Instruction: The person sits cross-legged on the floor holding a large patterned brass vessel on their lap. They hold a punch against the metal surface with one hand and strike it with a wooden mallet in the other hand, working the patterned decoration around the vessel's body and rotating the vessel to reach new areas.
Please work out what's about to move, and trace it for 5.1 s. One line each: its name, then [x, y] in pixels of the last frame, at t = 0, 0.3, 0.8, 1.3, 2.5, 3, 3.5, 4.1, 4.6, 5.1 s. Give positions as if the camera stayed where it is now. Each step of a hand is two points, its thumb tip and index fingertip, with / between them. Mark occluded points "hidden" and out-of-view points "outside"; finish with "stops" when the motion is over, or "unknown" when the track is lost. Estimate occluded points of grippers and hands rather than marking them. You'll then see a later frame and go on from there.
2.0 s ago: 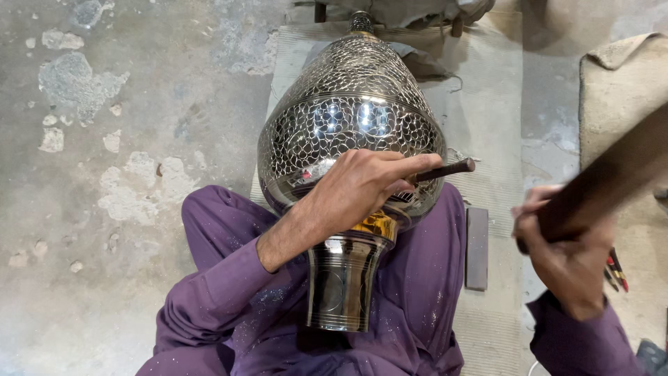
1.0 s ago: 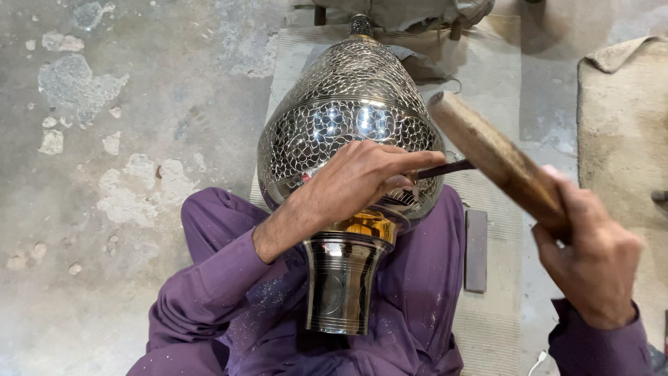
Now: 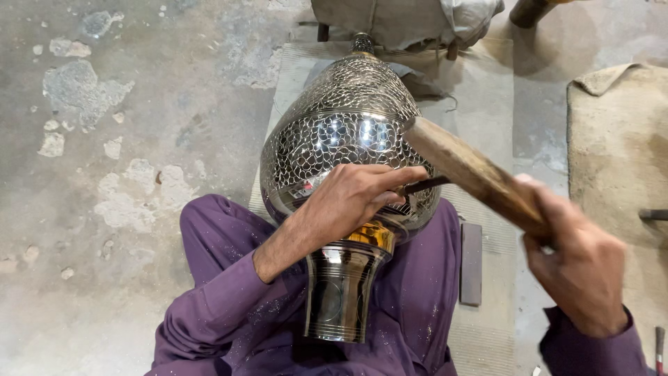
dark metal punch: [422, 185] [423, 185] [434, 175] [430, 178] [418, 180] [426, 172] [427, 174] [415, 178] [411, 180] [421, 172]
wooden stick mallet: [482, 179] [491, 179] [533, 170] [570, 190] [498, 185] [535, 174] [560, 187] [554, 183] [557, 198] [544, 151]
left hand: [403, 204]/[426, 171] [403, 204]/[426, 169] [406, 198]/[436, 166] [404, 198]/[430, 170] [399, 199]/[419, 163] [405, 194]/[430, 163] [403, 194]/[431, 163] [393, 195]/[417, 160] [393, 198]/[413, 164] [398, 192]/[424, 163]
right hand: [527, 227]/[529, 188] [534, 225]/[543, 191] [521, 234]/[564, 193] [543, 212]/[584, 179] [545, 222]/[552, 186] [526, 236]/[570, 192] [542, 208]/[577, 172] [522, 203]/[550, 175] [531, 221]/[556, 171] [529, 213]/[564, 176]

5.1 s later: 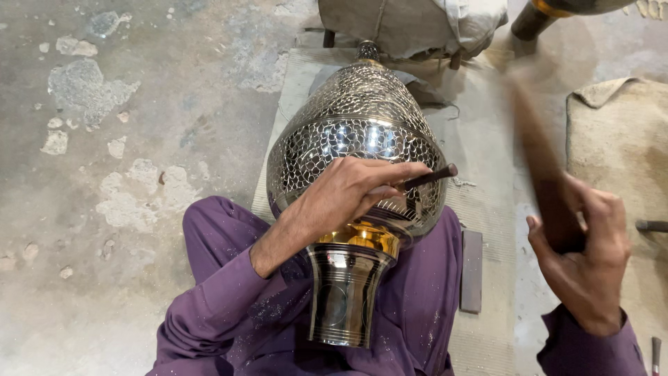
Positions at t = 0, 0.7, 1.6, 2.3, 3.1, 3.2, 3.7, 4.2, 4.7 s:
dark metal punch: [425, 179] [417, 179] [413, 186] [428, 180] [416, 178] [415, 179] [413, 181] [423, 174] [420, 174]
wooden stick mallet: [545, 162] [476, 167] [615, 160] [532, 181] [503, 173] [523, 150] [525, 164] [520, 156] [591, 166]
left hand: [401, 198]/[428, 170] [396, 195]/[418, 163] [394, 201]/[414, 172] [404, 202]/[429, 171] [396, 196]/[416, 162] [396, 195]/[415, 161] [395, 201]/[412, 168] [400, 194]/[424, 164] [394, 192]/[420, 160]
right hand: [529, 222]/[565, 187] [531, 207]/[535, 174] [532, 212]/[553, 197] [545, 223]/[561, 178] [542, 201]/[546, 161] [556, 192]/[573, 143] [560, 203]/[572, 166] [551, 208]/[580, 171] [543, 203]/[569, 181]

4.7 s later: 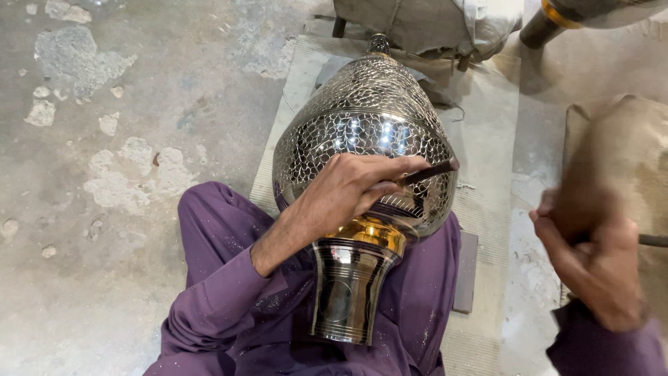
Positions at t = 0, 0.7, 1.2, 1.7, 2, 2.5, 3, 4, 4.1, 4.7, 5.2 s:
dark metal punch: [426, 173] [415, 177] [414, 167] [415, 176] [415, 171] [410, 173] [407, 175] [410, 168] [406, 169] [397, 171] [400, 165]
wooden stick mallet: [592, 178] [529, 158] [492, 153] [476, 159] [487, 147] [473, 153] [479, 157] [520, 154] [472, 145] [510, 107] [474, 138]
left hand: [397, 189]/[427, 159] [394, 193]/[413, 165] [395, 185]/[411, 158] [393, 189]/[423, 161] [395, 189]/[416, 157] [393, 191]/[410, 163] [391, 194]/[406, 163] [391, 186]/[411, 151] [388, 190]/[408, 155] [382, 191]/[396, 158] [383, 185]/[397, 151]
right hand: [541, 210]/[569, 190] [551, 195]/[578, 159] [541, 202]/[551, 161] [540, 202]/[541, 160] [551, 196]/[551, 151] [554, 197]/[546, 149] [558, 197]/[550, 152] [529, 213]/[543, 157] [545, 189]/[552, 148] [534, 185]/[570, 133] [541, 186]/[550, 139]

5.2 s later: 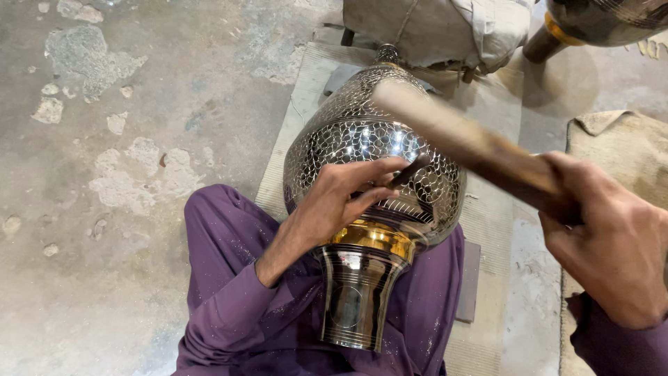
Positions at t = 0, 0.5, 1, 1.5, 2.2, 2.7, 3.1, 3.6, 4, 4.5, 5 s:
dark metal punch: [407, 173] [406, 183] [398, 177] [393, 182] [407, 172] [395, 176] [394, 174] [387, 182] [395, 172] [393, 171] [384, 176]
wooden stick mallet: [480, 149] [463, 167] [465, 156] [505, 116] [509, 126] [455, 151] [542, 88] [536, 108] [478, 149] [523, 99] [466, 114]
left hand: [390, 193]/[405, 160] [394, 196]/[414, 170] [386, 194]/[398, 162] [382, 200]/[392, 167] [385, 191]/[405, 163] [385, 194]/[396, 162] [378, 195]/[389, 164] [375, 199]/[384, 169] [382, 191]/[395, 160] [379, 193]/[391, 160] [374, 190]/[384, 164]
right hand: [545, 198]/[556, 153] [556, 214]/[537, 163] [541, 214]/[520, 152] [539, 202]/[547, 134] [560, 200]/[581, 134] [539, 190]/[519, 136] [534, 173]/[559, 124] [549, 170]/[584, 110] [572, 191]/[551, 134] [539, 166]/[577, 112] [532, 166]/[545, 110]

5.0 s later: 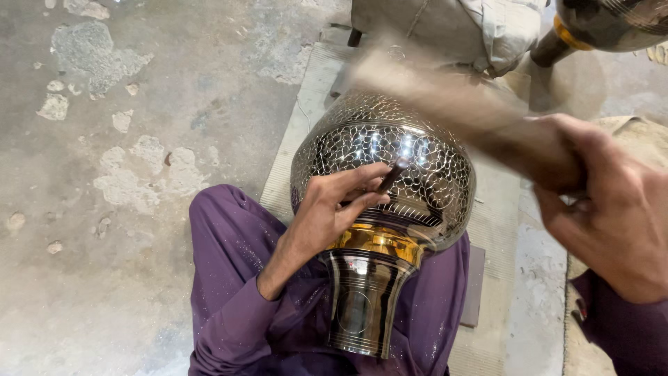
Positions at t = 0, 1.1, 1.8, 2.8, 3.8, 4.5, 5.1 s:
dark metal punch: [390, 179] [261, 179] [284, 162] [268, 126] [461, 194] [466, 215] [467, 216]
wooden stick mallet: [475, 118] [516, 196] [496, 224] [480, 238] [497, 231] [583, 237] [535, 232]
left hand: [380, 193]/[391, 168] [266, 155]/[275, 154] [297, 158]/[313, 159] [271, 114]/[287, 130] [438, 209]/[472, 180] [436, 223]/[475, 203] [436, 220]/[474, 205]
right hand: [542, 172]/[557, 116] [494, 252]/[496, 209] [473, 267]/[468, 247] [448, 266]/[449, 244] [444, 280]/[457, 266] [494, 282]/[514, 274] [501, 281]/[531, 272]

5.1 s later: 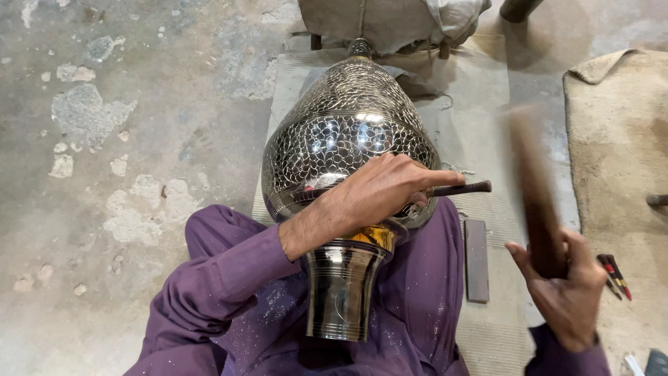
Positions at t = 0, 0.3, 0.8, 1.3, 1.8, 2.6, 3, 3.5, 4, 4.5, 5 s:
wooden stick mallet: [535, 193] [587, 188] [567, 185] [565, 197] [522, 190] [512, 186] [608, 190] [613, 191] [599, 194] [557, 169] [516, 177]
left hand: [424, 200]/[459, 177] [425, 192]/[460, 171] [421, 195]/[452, 175] [421, 202]/[451, 178] [422, 202]/[452, 173] [417, 188]/[457, 171] [418, 191]/[451, 174] [412, 190]/[447, 174] [415, 208]/[443, 179] [420, 198]/[452, 172] [415, 190]/[447, 169]
right hand: [510, 250]/[541, 235] [515, 245]/[536, 240] [518, 244]/[543, 232] [520, 245]/[546, 235] [512, 252]/[545, 233] [525, 243]/[550, 203] [525, 233]/[555, 216] [532, 226]/[559, 218] [532, 235]/[558, 218] [528, 236]/[577, 203] [532, 235]/[555, 198]

